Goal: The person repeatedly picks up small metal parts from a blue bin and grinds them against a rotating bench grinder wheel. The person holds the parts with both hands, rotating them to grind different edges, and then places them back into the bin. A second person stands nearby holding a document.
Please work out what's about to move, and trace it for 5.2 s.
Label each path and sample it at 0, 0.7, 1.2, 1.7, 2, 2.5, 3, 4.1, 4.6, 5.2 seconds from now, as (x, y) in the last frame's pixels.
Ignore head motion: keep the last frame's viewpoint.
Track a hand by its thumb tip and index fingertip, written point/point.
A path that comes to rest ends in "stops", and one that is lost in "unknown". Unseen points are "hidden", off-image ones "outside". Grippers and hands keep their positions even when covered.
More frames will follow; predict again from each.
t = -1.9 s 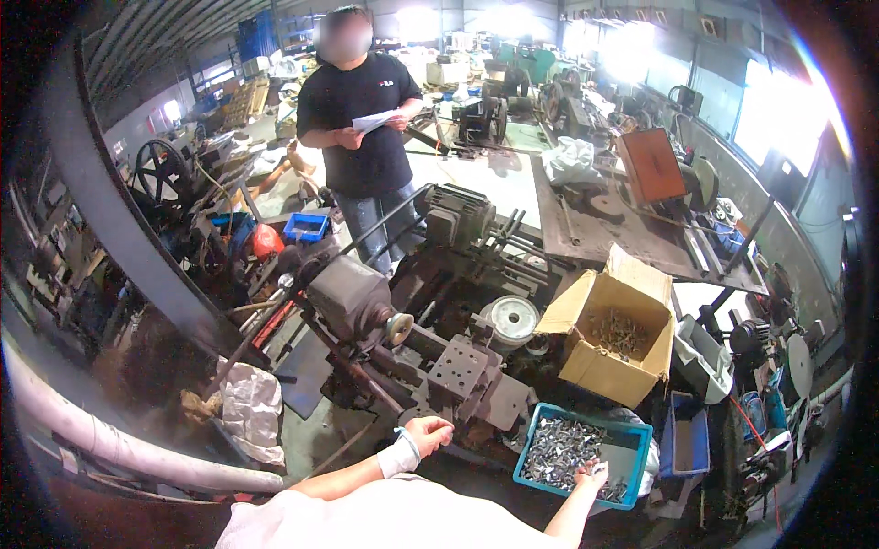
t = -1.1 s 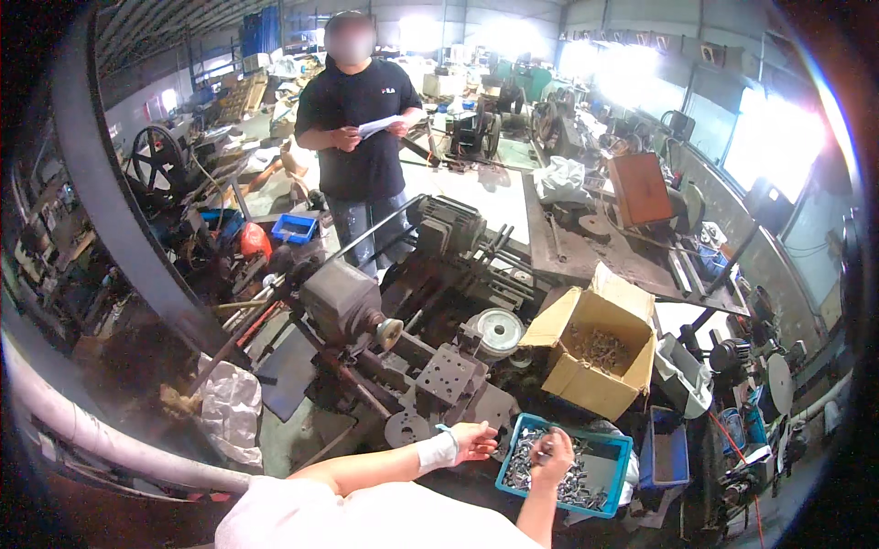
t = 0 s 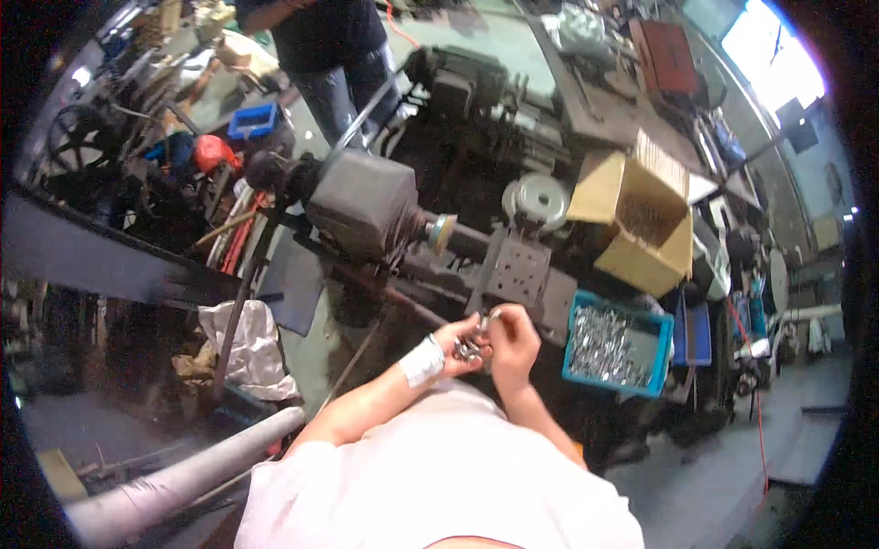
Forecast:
handful of small shiny metal parts: (467, 349) (435, 295) (440, 283) (438, 278) (436, 281) (436, 284) (435, 277) (435, 284) (437, 277) (431, 287)
left hand: (473, 312)/(477, 331) (444, 292)/(445, 291) (445, 271)/(441, 280) (443, 265)/(438, 275) (439, 265)/(438, 277) (441, 272)/(438, 276) (441, 268)/(438, 274) (441, 279)/(440, 281) (440, 266)/(437, 275) (430, 272)/(435, 286)
right hand: (492, 323)/(494, 319) (460, 279)/(459, 276) (454, 260)/(451, 264) (452, 254)/(450, 257) (454, 257)/(451, 258) (455, 267)/(453, 267) (451, 257)/(448, 259) (455, 267)/(454, 269) (452, 254)/(450, 258) (456, 266)/(453, 263)

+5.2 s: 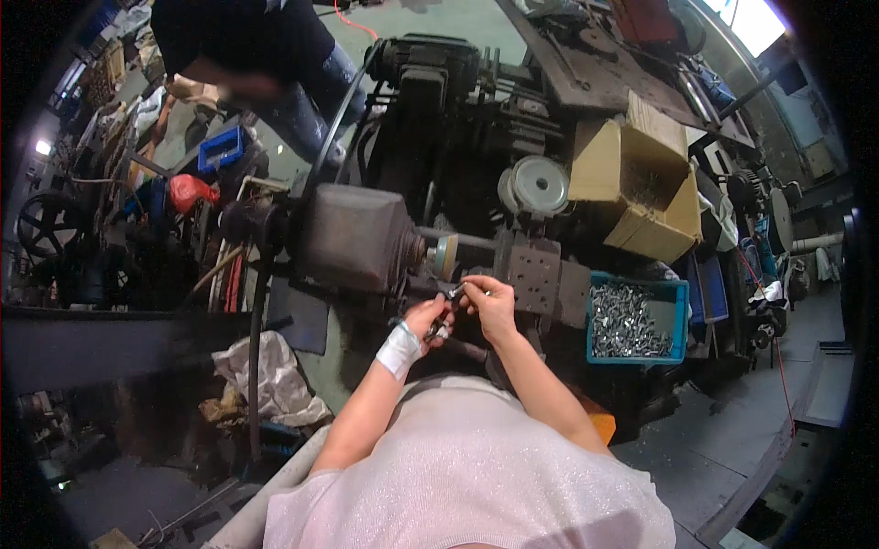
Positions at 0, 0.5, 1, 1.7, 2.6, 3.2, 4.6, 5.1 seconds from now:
left hand: (441, 295)/(449, 308) (453, 293)/(449, 299) (448, 286)/(449, 290) (433, 288)/(450, 297) (451, 286)/(451, 293) (444, 291)/(452, 301) (460, 327)/(445, 293) (452, 311)/(453, 313)
right hand: (466, 285)/(463, 281) (463, 279)/(461, 278) (457, 273)/(455, 270) (454, 307)/(454, 301) (460, 272)/(457, 274) (464, 285)/(459, 281) (449, 312)/(449, 313) (459, 295)/(458, 293)

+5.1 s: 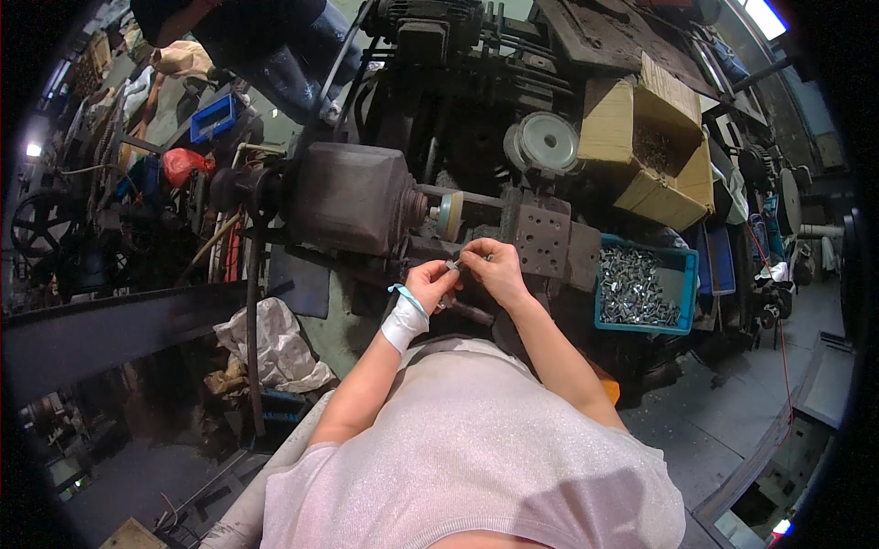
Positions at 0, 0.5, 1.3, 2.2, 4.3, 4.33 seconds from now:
handful of small shiny metal parts: (450, 274) (452, 253) (448, 274) (451, 251) (469, 275) (469, 277)
left hand: (457, 274)/(458, 276) (459, 249)/(459, 259) (445, 249)/(455, 266) (458, 247)/(458, 256) (468, 279)/(469, 279) (467, 278)/(468, 280)
right hand: (464, 257)/(463, 255) (463, 235)/(463, 237) (468, 244)/(465, 241) (460, 231)/(459, 233) (479, 260)/(477, 268) (478, 260)/(475, 266)

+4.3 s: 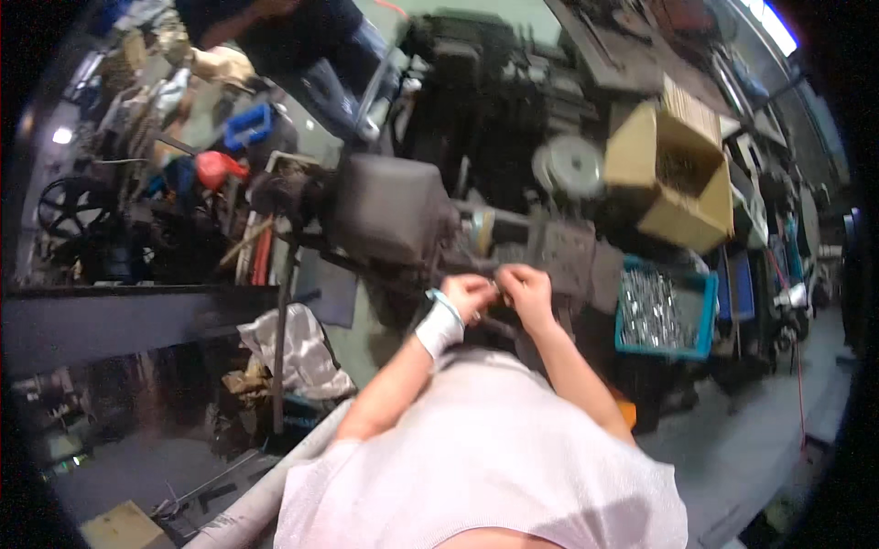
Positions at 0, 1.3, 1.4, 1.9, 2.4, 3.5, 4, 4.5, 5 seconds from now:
handful of small shiny metal parts: (494, 291) (479, 263) (479, 265) (480, 279) (478, 265) (467, 287) (483, 275) (478, 263) (483, 275)
left hand: (492, 292)/(493, 295) (484, 262)/(484, 271) (485, 265)/(484, 274) (482, 271)/(481, 282) (482, 262)/(482, 272) (457, 260)/(464, 268) (486, 277)/(483, 283) (484, 265)/(483, 271) (479, 275)/(483, 285)
right hand: (503, 274)/(500, 281) (491, 248)/(490, 249) (493, 250)/(490, 252) (496, 263)/(493, 264) (490, 252)/(488, 252) (480, 286)/(479, 287) (493, 262)/(493, 263) (489, 252)/(490, 252) (498, 264)/(497, 261)

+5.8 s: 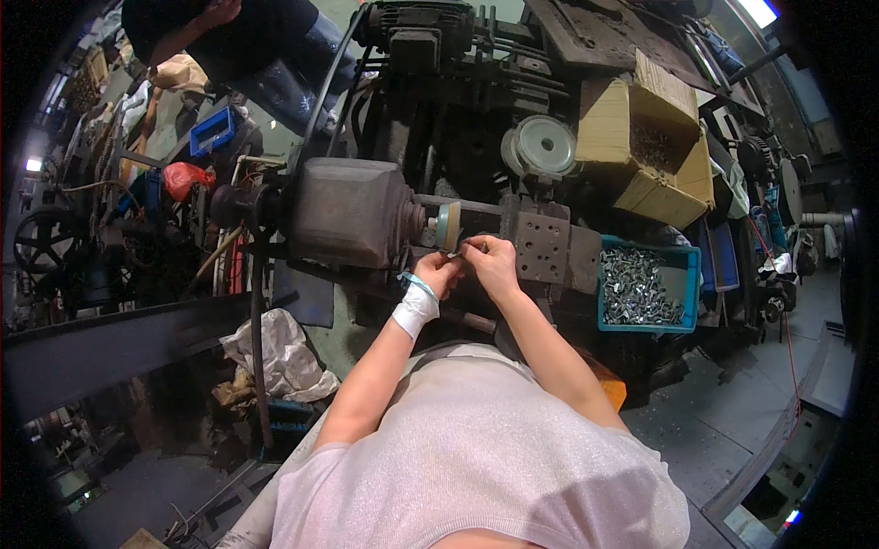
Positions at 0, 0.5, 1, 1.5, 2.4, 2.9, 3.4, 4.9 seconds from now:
handful of small shiny metal parts: (453, 257) (458, 256) (436, 304) (450, 307) (461, 278) (450, 256) (452, 254) (457, 261)
left hand: (459, 260)/(459, 268) (459, 261)/(458, 272) (439, 296)/(441, 279) (448, 276)/(463, 292) (462, 281)/(466, 288) (457, 258)/(458, 271) (457, 255)/(458, 266) (455, 263)/(460, 268)
right hand: (465, 247)/(466, 245) (465, 248)/(465, 246) (675, 163)/(660, 163) (499, 280)/(499, 265) (470, 267)/(466, 270) (464, 243)/(464, 245) (464, 239)/(463, 243) (468, 245)/(467, 244)

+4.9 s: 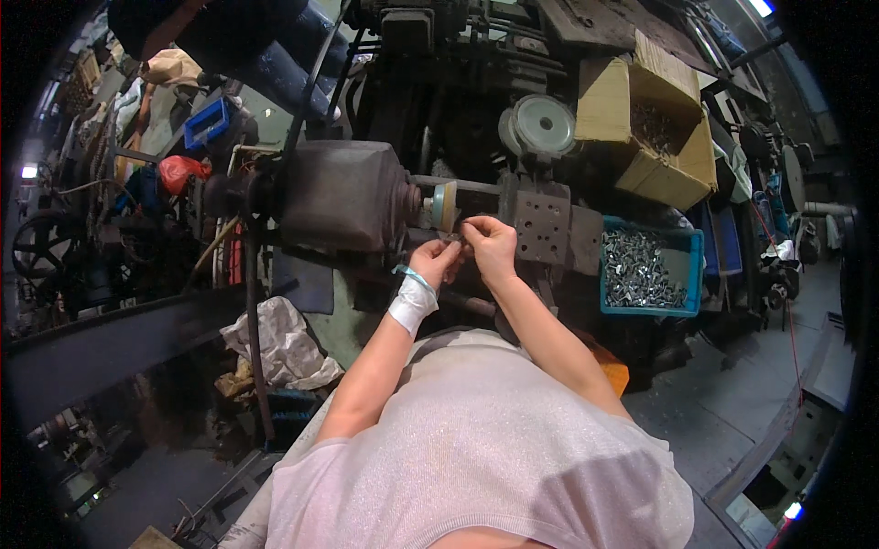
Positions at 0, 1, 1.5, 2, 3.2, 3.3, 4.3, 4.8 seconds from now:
handful of small shiny metal parts: (455, 242) (455, 257) (451, 235) (458, 237) (452, 234) (453, 236) (667, 150) (667, 150)
left hand: (453, 244)/(458, 250) (462, 264)/(463, 272) (458, 235)/(460, 248) (455, 242)/(460, 252) (458, 240)/(459, 248) (458, 242)/(459, 250) (432, 272)/(436, 272) (438, 277)/(438, 277)
right hand: (466, 225)/(465, 224) (465, 247)/(465, 249) (463, 219)/(461, 225) (466, 226)/(462, 226) (460, 224)/(459, 226) (461, 226)/(458, 228) (696, 189)/(702, 196) (610, 270)/(628, 249)

